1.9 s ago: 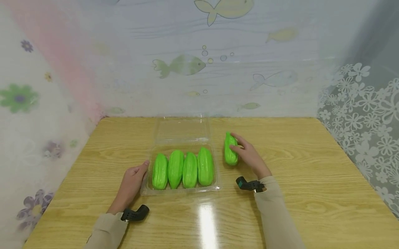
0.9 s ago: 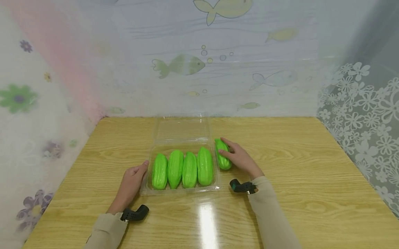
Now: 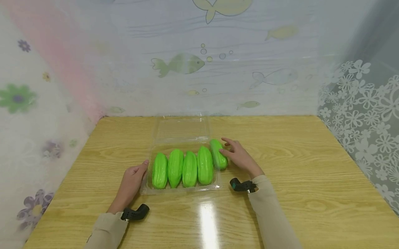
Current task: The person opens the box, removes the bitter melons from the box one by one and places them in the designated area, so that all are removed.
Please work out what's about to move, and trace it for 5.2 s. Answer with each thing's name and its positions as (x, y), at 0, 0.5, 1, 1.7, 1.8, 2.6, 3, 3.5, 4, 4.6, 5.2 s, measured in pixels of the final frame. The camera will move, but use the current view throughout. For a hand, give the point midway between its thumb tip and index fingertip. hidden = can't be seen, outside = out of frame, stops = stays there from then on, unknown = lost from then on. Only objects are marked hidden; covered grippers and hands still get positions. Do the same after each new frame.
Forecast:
green bitter melon: (218, 154) (219, 152) (219, 153) (222, 154) (223, 153) (222, 148) (219, 147) (222, 144) stops
right hand: (218, 144) (221, 143) (216, 144) (218, 144) (219, 144) (219, 140) (217, 139) (218, 134) (209, 137) (200, 146) (198, 149)

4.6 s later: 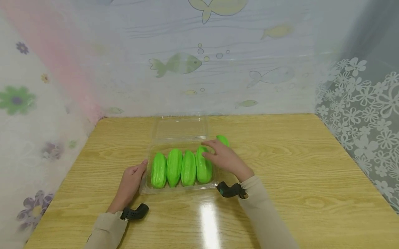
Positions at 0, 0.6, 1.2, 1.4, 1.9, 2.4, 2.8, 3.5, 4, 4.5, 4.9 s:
green bitter melon: (204, 165) (204, 165) (203, 165) (203, 166) (204, 168) (202, 163) (208, 151) (220, 142) (233, 138) (239, 140) (240, 144)
right hand: (200, 148) (197, 152) (197, 151) (196, 153) (195, 158) (198, 148) (208, 138) (221, 130) (234, 124) (240, 126) (240, 131)

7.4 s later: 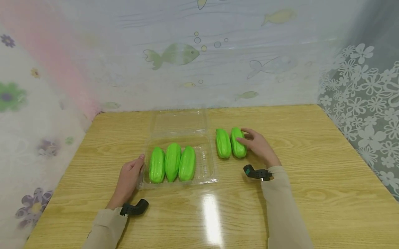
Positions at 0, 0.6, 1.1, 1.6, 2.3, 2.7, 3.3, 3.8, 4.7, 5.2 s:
right hand: (237, 133) (236, 134) (236, 134) (241, 128) (228, 122) (213, 128) (191, 141) (184, 151) (178, 163) (177, 162)

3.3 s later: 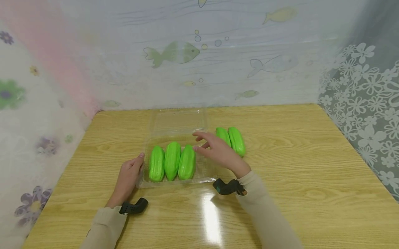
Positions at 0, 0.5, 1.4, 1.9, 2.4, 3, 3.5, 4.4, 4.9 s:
green bitter melon: (187, 163) (187, 163) (186, 162) (186, 160) (186, 151) (194, 143) (206, 137) (237, 125) (244, 125)
right hand: (191, 140) (184, 150) (177, 162) (177, 161) (181, 154) (188, 141) (202, 130) (235, 116) (243, 117)

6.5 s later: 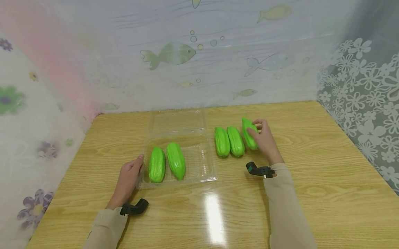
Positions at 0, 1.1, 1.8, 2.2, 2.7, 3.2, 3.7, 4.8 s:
green bitter melon: (250, 133) (258, 141) (256, 143) (256, 143) (251, 143) stops
right hand: (248, 125) (249, 129) (248, 129) (248, 128) (253, 123) (253, 118) (230, 123) (183, 147)

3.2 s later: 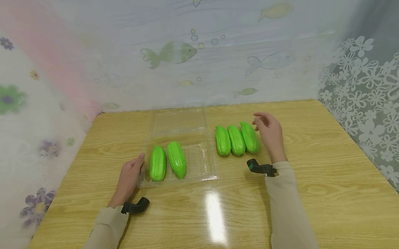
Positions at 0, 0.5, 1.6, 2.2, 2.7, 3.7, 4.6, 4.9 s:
right hand: (253, 116) (230, 120) (183, 143) (177, 148) (173, 156) (174, 162) (175, 157) (174, 155)

